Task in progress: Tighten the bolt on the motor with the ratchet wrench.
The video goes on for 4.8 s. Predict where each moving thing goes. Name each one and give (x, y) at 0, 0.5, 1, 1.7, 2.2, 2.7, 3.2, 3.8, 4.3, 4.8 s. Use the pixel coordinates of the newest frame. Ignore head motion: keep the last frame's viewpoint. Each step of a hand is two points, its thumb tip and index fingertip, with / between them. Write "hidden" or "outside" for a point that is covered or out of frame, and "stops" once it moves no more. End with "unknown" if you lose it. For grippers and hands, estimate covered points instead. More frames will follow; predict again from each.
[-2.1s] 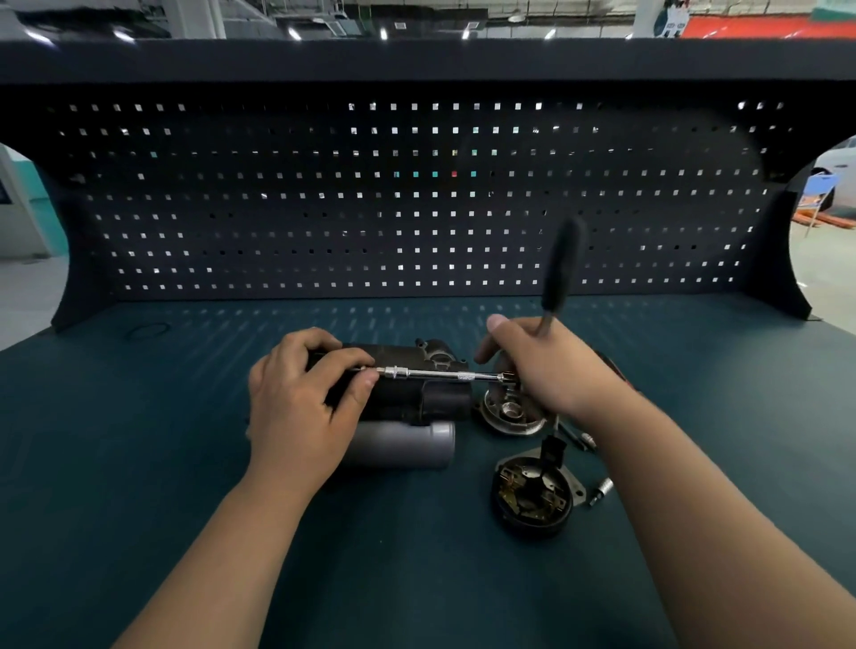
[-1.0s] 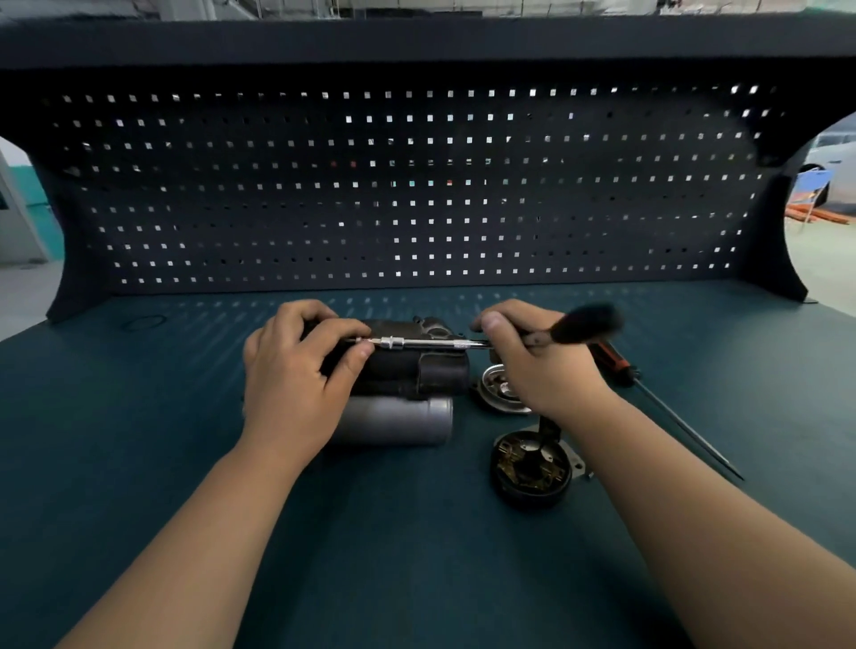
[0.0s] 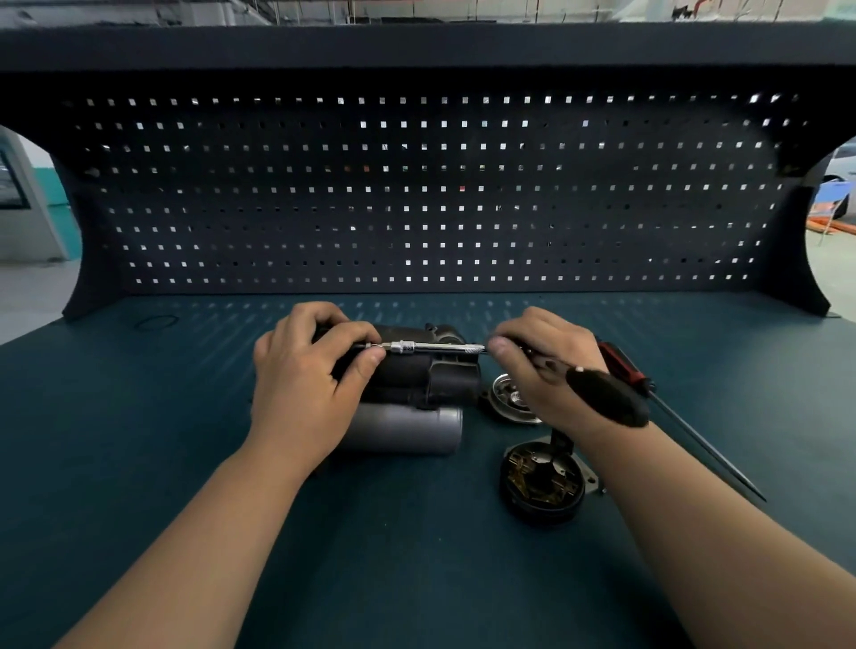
black-handled ratchet wrench with extension: (551, 365) (529, 323) (534, 317) (544, 314) (518, 343) (548, 353) (543, 309) (528, 306) (538, 305) (519, 344)
right hand: (490, 334)/(487, 340) (495, 312)/(475, 356) (495, 310)/(478, 354) (502, 304)/(482, 329) (495, 315)/(472, 362) (496, 332)/(492, 350) (517, 285)/(483, 333) (513, 333)/(495, 317) (519, 341)/(509, 325) (513, 322)/(510, 353)

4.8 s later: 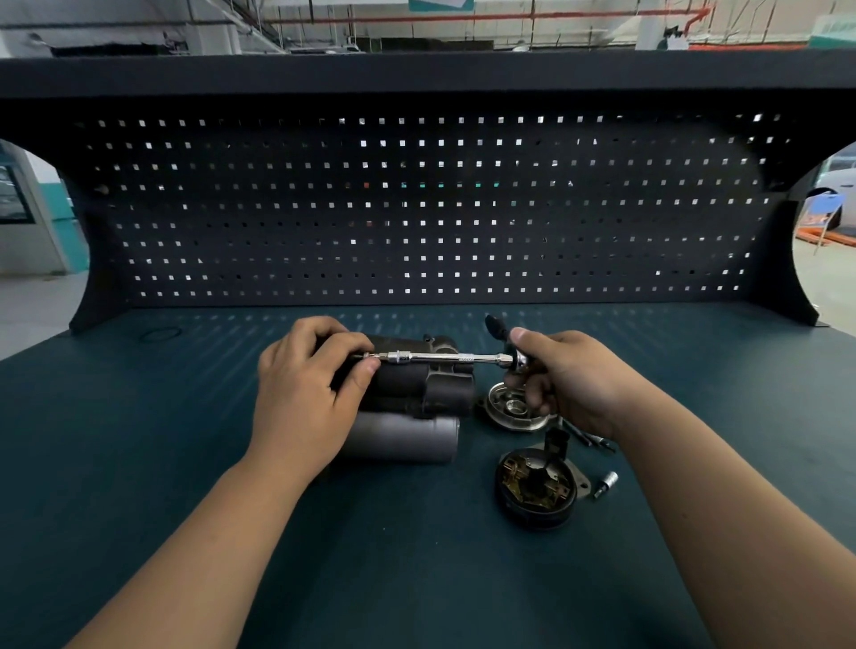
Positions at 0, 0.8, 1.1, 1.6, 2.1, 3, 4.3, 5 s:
black-handled ratchet wrench with extension: (512, 353) (526, 321) (508, 339) (506, 351) (549, 370) (540, 361) (539, 369) (534, 326)
left hand: (369, 358)/(364, 348) (372, 364)/(363, 338) (371, 363)/(360, 340) (376, 358)/(378, 346) (372, 358)/(375, 346) (376, 359)/(380, 349) (387, 365)/(382, 351) (374, 361)/(379, 343)
right hand: (506, 332)/(504, 362) (512, 345)/(503, 347) (489, 335)/(499, 378) (508, 325)/(496, 380) (485, 348)/(492, 376) (477, 349)/(482, 371) (479, 351)/(481, 371) (494, 321)/(479, 355)

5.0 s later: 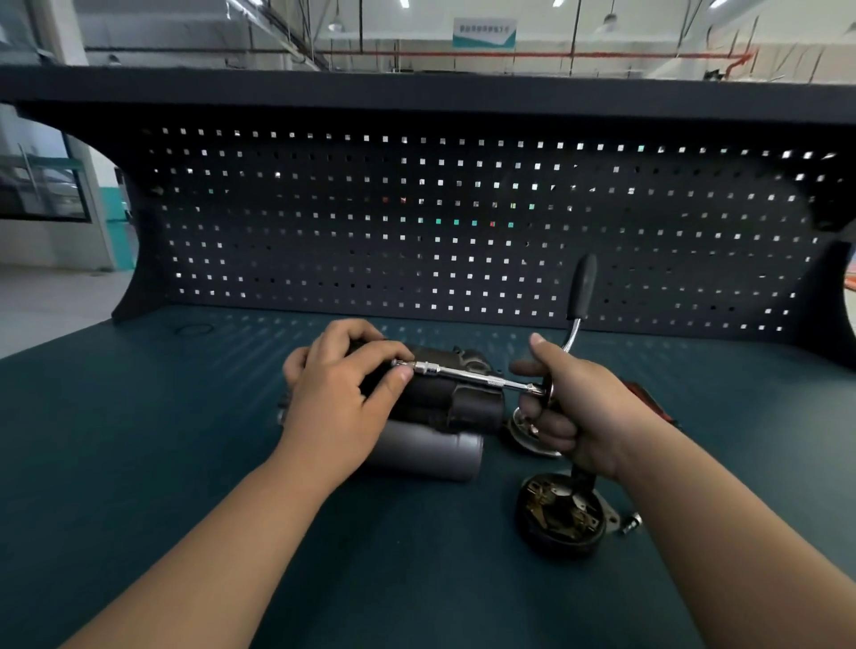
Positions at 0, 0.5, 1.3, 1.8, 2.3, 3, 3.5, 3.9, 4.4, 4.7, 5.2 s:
black-handled ratchet wrench with extension: (568, 345) (571, 349) (546, 377) (579, 366) (574, 344) (560, 360) (550, 376) (572, 352) (574, 351) (545, 381) (558, 360)
right hand: (527, 336)/(508, 370) (519, 347)/(513, 374) (517, 352)/(525, 394) (528, 362)/(532, 384) (530, 338)/(523, 381) (519, 353)/(530, 417) (525, 345)/(541, 406) (532, 347)/(514, 380) (539, 342)/(517, 357) (531, 347)/(521, 403) (534, 341)/(511, 381)

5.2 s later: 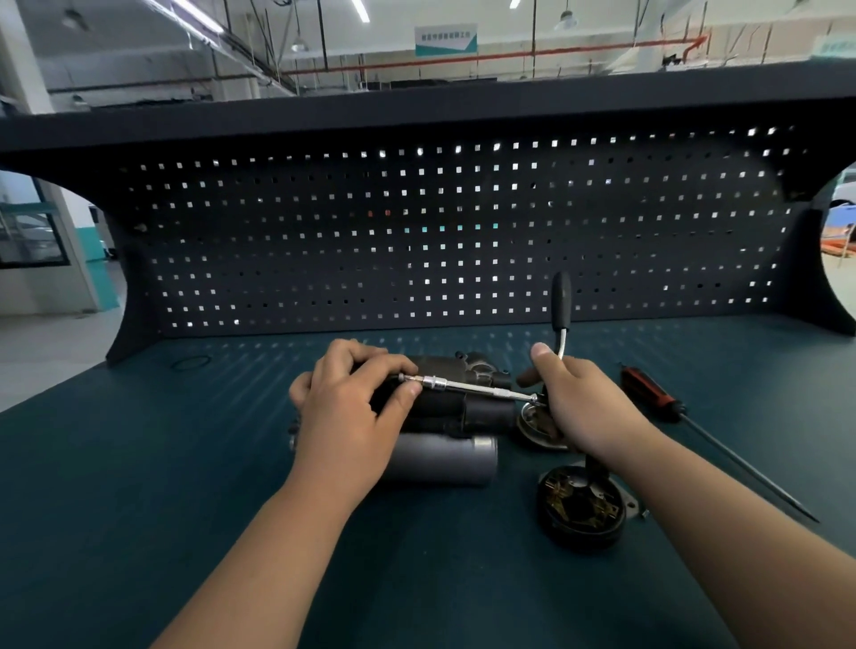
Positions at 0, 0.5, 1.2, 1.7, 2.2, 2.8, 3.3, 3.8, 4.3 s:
black-handled ratchet wrench with extension: (560, 355) (582, 357) (547, 371) (582, 366) (550, 368) (570, 341) (544, 369) (558, 340) (565, 338)
right hand: (536, 339)/(517, 380) (545, 357)/(536, 354) (537, 349)/(518, 369) (548, 405)/(524, 379) (533, 346)/(535, 382) (545, 370)/(524, 353) (533, 344)/(531, 392) (539, 358)/(529, 358) (536, 357)/(528, 348)

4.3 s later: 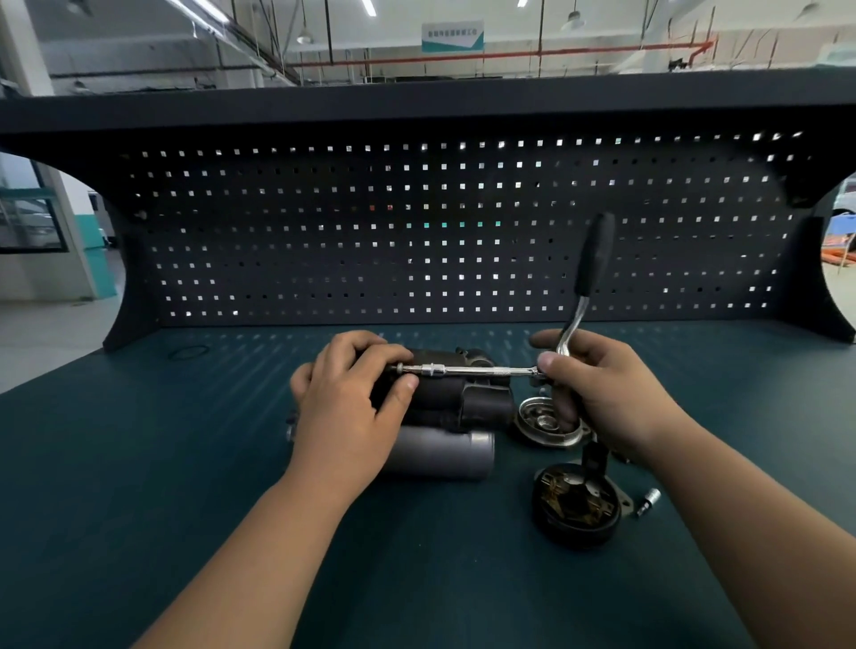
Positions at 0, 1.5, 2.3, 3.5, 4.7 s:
black-handled ratchet wrench with extension: (566, 336) (570, 336) (569, 339) (578, 359) (558, 338)
right hand: (536, 353)/(528, 344) (546, 358)/(525, 361) (536, 365)/(526, 349) (539, 380)/(527, 344) (543, 339)/(538, 374)

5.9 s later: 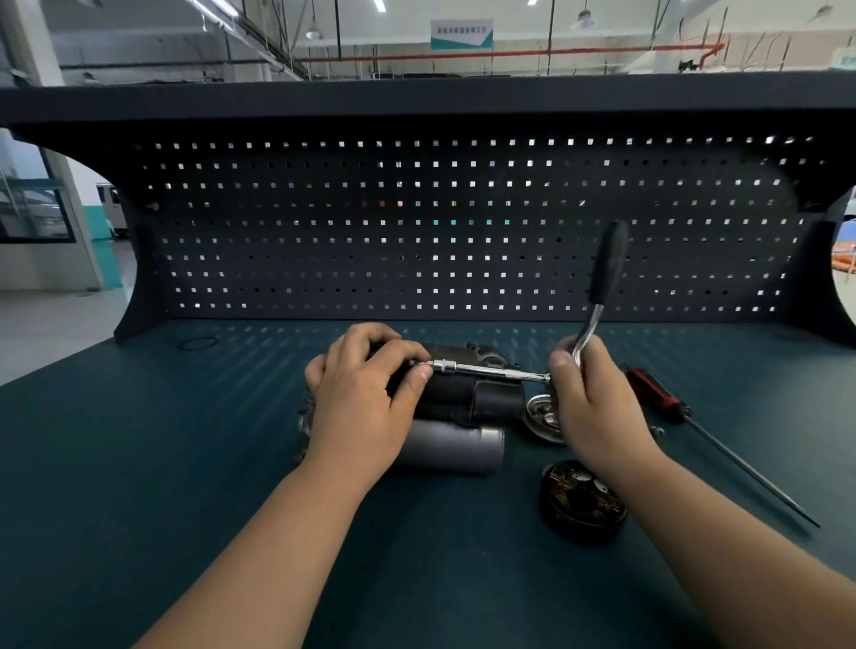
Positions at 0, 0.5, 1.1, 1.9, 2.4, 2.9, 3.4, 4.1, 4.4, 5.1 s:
black-handled ratchet wrench with extension: (583, 340) (583, 331) (549, 366) (584, 335) (563, 361) (590, 352) (561, 361) (590, 342) (559, 360) (584, 337)
right hand: (554, 350)/(555, 369) (553, 344)/(552, 362) (532, 354)/(547, 398) (544, 350)/(541, 357) (544, 338)/(545, 372) (548, 364)/(558, 365) (545, 340)/(548, 366) (548, 360)/(555, 350) (540, 339)/(541, 391) (557, 342)/(554, 352)

